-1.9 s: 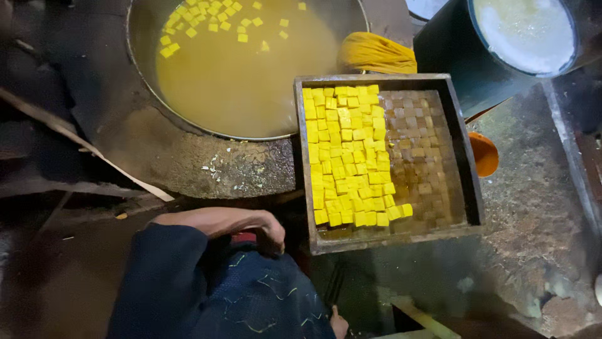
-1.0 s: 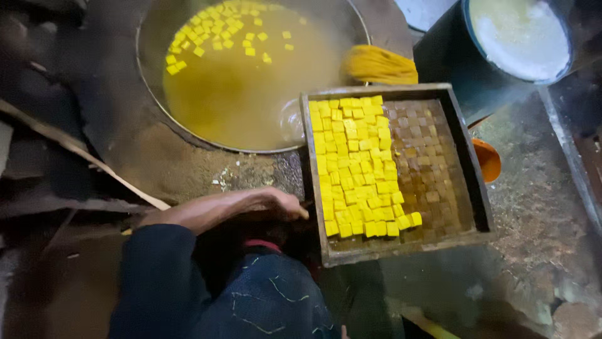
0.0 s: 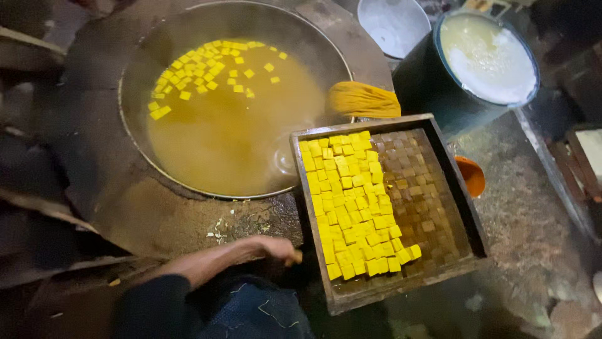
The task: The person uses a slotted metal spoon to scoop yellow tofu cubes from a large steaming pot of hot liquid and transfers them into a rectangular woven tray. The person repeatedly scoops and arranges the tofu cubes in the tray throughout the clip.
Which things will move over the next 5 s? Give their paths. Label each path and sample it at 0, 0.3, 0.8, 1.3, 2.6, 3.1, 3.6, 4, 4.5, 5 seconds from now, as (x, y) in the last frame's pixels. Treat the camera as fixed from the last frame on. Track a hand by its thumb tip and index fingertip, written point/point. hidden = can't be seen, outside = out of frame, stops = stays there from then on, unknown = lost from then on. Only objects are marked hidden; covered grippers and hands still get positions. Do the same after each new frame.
slotted metal spoon: hidden hidden (266, 124) (292, 118) (229, 100) (214, 110) (215, 117) (276, 105) (402, 207) (390, 168)
scoopful of yellow tofu cubes: hidden hidden hidden hidden (203, 76) (192, 86) (196, 89) (265, 75) (406, 176) (380, 140)
single yellow tofu cube: hidden hidden hidden hidden hidden hidden hidden hidden (407, 159) (387, 149)
left hand: (296, 256)/(288, 261) (233, 191)/(220, 178) (229, 189)/(218, 179) (232, 207)/(222, 199) (207, 196)/(189, 186) (209, 190)/(192, 183) (211, 186)/(197, 180) (204, 184)/(188, 175) (211, 202)/(204, 193) (246, 227)/(240, 217)

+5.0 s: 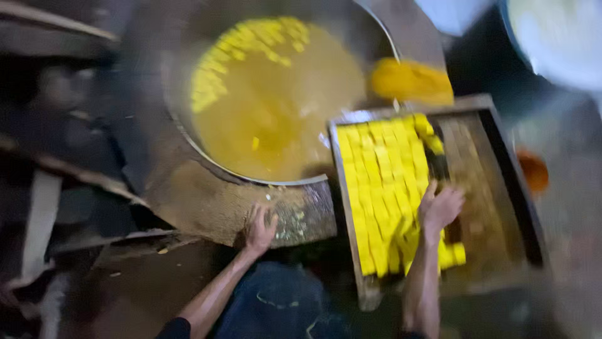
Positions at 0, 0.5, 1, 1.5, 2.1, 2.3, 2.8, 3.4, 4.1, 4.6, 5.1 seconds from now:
slotted metal spoon: (436, 165) (438, 170) (438, 170) (438, 170) (438, 170) (438, 170) (438, 170) (438, 170) (443, 177) (447, 182) (480, 166)
single yellow tofu cube: (435, 144) (459, 157) (459, 157) (459, 157) (459, 157) (459, 157) (459, 157) (460, 130) (438, 119) (437, 125) (437, 125)
left hand: (279, 216)/(273, 206) (282, 217)/(274, 233) (276, 229)/(276, 237) (284, 229)/(285, 229) (268, 227)/(257, 223) (268, 228)/(255, 205) (263, 232)/(250, 209) (268, 221)/(252, 199) (270, 218)/(254, 199) (270, 216)/(254, 196) (227, 167)/(211, 152)
right hand: (433, 179)/(445, 180) (317, 207)/(316, 208) (263, 129)/(261, 134) (296, 125)/(294, 136) (442, 183)/(451, 184) (427, 168)/(441, 166) (450, 197)/(460, 198) (455, 126)/(472, 128) (434, 114)/(447, 121) (441, 205)/(463, 211) (459, 194)/(474, 207)

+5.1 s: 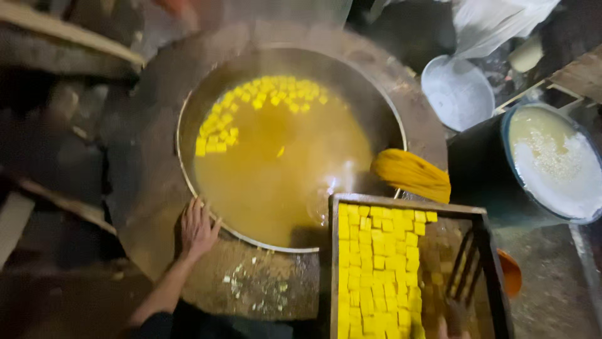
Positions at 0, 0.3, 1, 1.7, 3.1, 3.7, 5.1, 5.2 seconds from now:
slotted metal spoon: (464, 278) (316, 151) (252, 174) (263, 132) (390, 227) (417, 296) (432, 301) (421, 292)
scoopful of yellow tofu cubes: hidden hidden hidden (266, 135) (393, 204) (406, 276) (410, 283) (410, 283)
left hand: (220, 217)/(206, 197) (228, 211)/(217, 195) (231, 222)/(220, 213) (231, 227)/(220, 215) (211, 227)/(206, 210) (278, 238)/(278, 221) (297, 244)/(304, 233) (259, 226)/(261, 210)
right hand: (439, 295)/(451, 310) (319, 211)/(319, 211) (255, 179)/(266, 187) (269, 155)/(269, 165) (391, 265)/(390, 268) (408, 337)/outside outside (414, 335)/(424, 335)

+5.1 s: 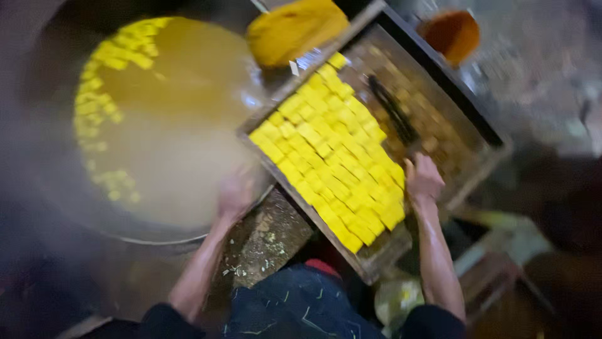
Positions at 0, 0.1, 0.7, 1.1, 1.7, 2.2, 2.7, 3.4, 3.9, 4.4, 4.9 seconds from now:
slotted metal spoon: (395, 118) (381, 119) (167, 128) (153, 135) (144, 86) (170, 67) (111, 51) (399, 147) (436, 168) (459, 194) (484, 219)
scoopful of yellow tofu cubes: hidden hidden hidden hidden (125, 70) (148, 57) (96, 37) (401, 138) (418, 160) (417, 178) hidden
left hand: (250, 182)/(247, 168) (207, 199)/(196, 186) (189, 208)/(164, 202) (198, 214)/(182, 205) (202, 225)/(188, 216) (212, 228)/(195, 220) (207, 222)/(185, 215) (206, 223)/(192, 213) (239, 213)/(232, 203) (362, 188)/(362, 175) (422, 176)/(426, 164)
right hand: (405, 162)/(415, 156) (398, 159)/(406, 150) (208, 147)/(216, 163) (162, 146)/(181, 151) (164, 105)/(173, 112) (176, 73)/(195, 78) (151, 78)/(162, 88) (432, 186)/(441, 190) (448, 211)/(463, 213) (466, 242)/(479, 244) (485, 270)/(498, 272)

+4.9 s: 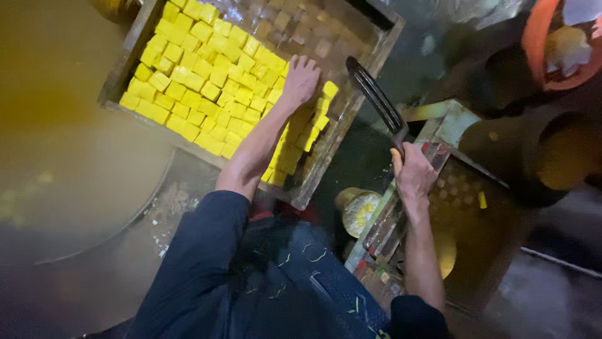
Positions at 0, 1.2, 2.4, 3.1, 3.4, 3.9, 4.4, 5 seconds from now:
slotted metal spoon: (380, 102) (87, 158) (22, 59) outside outside outside (253, 16) (266, 25)
scoopful of yellow tofu cubes: hidden hidden (7, 54) outside outside outside outside (233, 19)
left hand: (322, 83)/(322, 70) (97, 218)/(77, 222) (115, 230)/(98, 233) (142, 234)/(122, 238) (142, 231)/(127, 233) (114, 237)/(97, 239) (139, 165)/(119, 155) (133, 181)/(117, 176)
right hand: (392, 149)/(403, 146) (109, 156)/(123, 147) (54, 70)/(77, 77) outside/(12, 34) outside/(14, 49) (114, 17)/(131, 27) (290, 45)/(301, 44) (294, 71)/(301, 64)

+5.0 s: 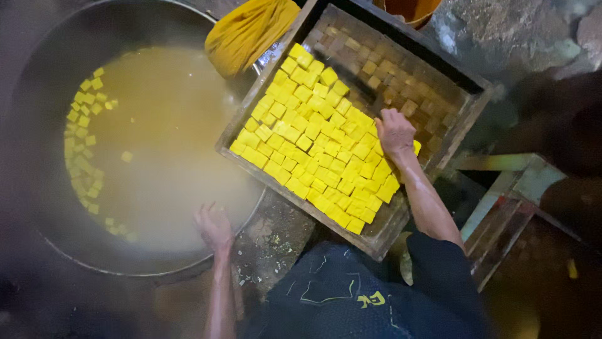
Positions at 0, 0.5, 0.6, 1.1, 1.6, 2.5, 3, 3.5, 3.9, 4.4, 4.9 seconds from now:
slotted metal spoon: (353, 83) (368, 100) (375, 94) (357, 89) (166, 140) (110, 177) (135, 131) (96, 108) (174, 68) (175, 54) (90, 82)
scoopful of yellow tofu cubes: hidden hidden hidden hidden hidden hidden (107, 122) (78, 97) (170, 63) (158, 47) (63, 68)
left hand: (223, 209)/(211, 204) (222, 205)/(213, 200) (223, 209)/(212, 203) (208, 231)/(198, 228) (186, 234)/(167, 237) (190, 239)/(180, 239) (195, 241)/(182, 242) (199, 246)/(187, 246) (203, 248)/(186, 250) (215, 257)/(199, 258) (198, 250)/(185, 251)
right hand: (375, 122)/(382, 116) (392, 141)/(398, 135) (397, 140)/(406, 132) (384, 133)/(392, 127) (212, 158)/(221, 160) (124, 181)/(143, 185) (141, 135)/(165, 140) (126, 124)/(136, 130) (190, 78)/(205, 84) (185, 59)/(196, 54) (130, 92)/(145, 99)

